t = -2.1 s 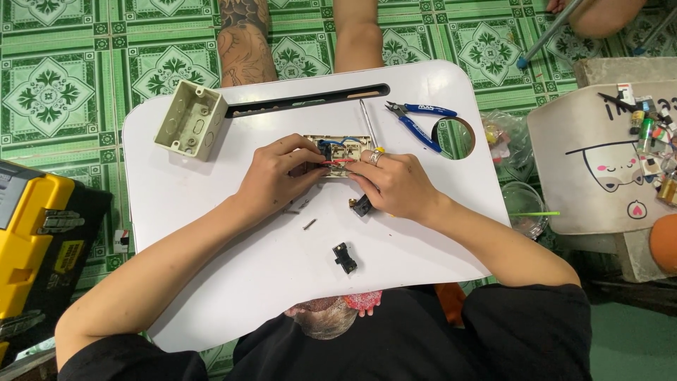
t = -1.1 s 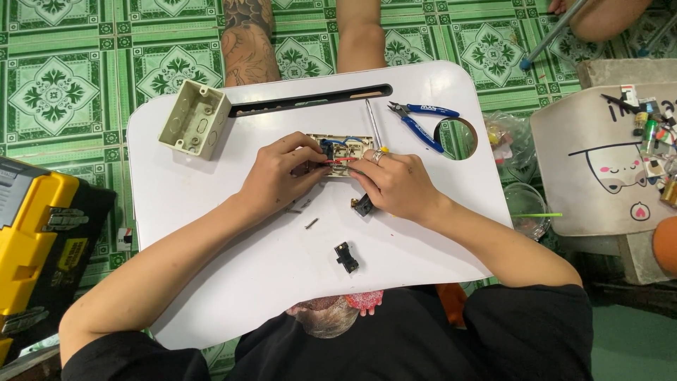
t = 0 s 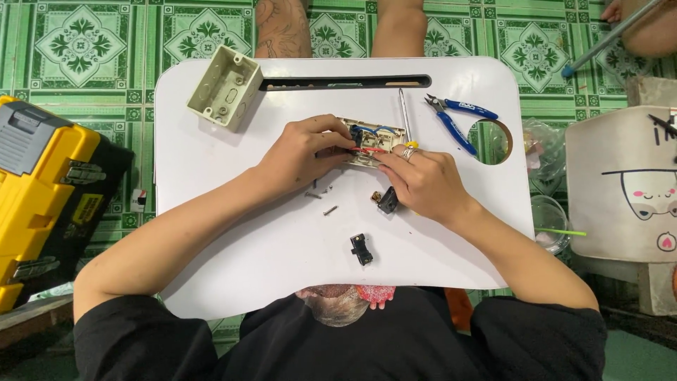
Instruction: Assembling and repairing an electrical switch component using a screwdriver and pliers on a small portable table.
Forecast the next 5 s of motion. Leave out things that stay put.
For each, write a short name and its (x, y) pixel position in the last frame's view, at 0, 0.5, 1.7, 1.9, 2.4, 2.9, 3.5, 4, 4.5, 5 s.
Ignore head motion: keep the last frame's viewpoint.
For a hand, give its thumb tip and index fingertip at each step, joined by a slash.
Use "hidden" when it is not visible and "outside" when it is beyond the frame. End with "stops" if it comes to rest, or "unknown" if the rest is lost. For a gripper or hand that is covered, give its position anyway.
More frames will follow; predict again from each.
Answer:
green-handled small screwdriver: (386, 166) (382, 166) (387, 166) (385, 166) (387, 166) (387, 167) (383, 164) (385, 171) (390, 174) (393, 210)
right hand: (382, 163)/(382, 160) (381, 161)/(380, 159) (377, 166)/(380, 154) (380, 161)/(382, 157) (379, 161)/(382, 157) (378, 162)/(380, 157) (376, 165)/(375, 158) (374, 167)/(374, 157) (379, 169)/(378, 163) (384, 211)/(386, 197)

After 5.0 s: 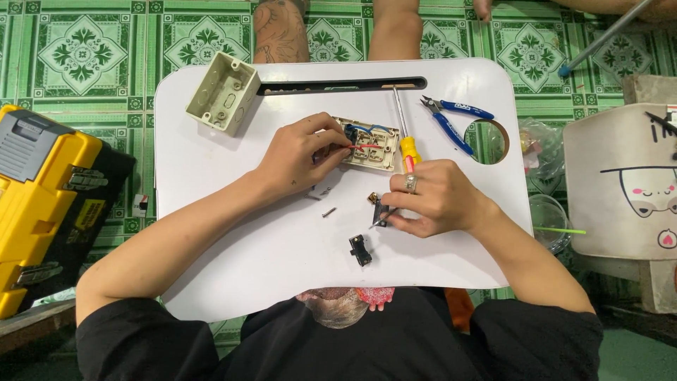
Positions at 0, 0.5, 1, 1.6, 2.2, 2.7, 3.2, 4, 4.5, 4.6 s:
green-handled small screwdriver: (391, 212) (386, 209) (399, 192) (418, 156) (403, 176) (408, 172) (411, 174) (408, 177) (417, 164) (416, 165)
black switch module: (381, 214) (380, 210) (398, 198) (405, 160) (383, 181) (380, 172) (381, 175) (375, 182) (389, 159) (387, 161)
small brass terminal: (373, 198) (373, 198) (369, 206) (364, 184) (360, 183) (360, 188) (367, 187) (367, 187) (379, 166) (377, 167)
left hand: (344, 150)/(344, 146) (345, 151)/(351, 130) (369, 208)/(361, 199) (368, 189)/(377, 182) (364, 184)/(369, 172) (362, 188)/(370, 180) (367, 185)/(371, 178) (364, 184)/(361, 181) (336, 300)/(323, 303) (310, 370)/(267, 380)
right hand: (382, 213)/(384, 199) (379, 224)/(377, 195) (398, 211)/(393, 191) (425, 162)/(391, 147) (396, 192)/(376, 159) (391, 195)/(381, 152) (380, 195)/(383, 154) (379, 198)/(377, 164) (388, 187)/(394, 142) (389, 189)/(393, 144)

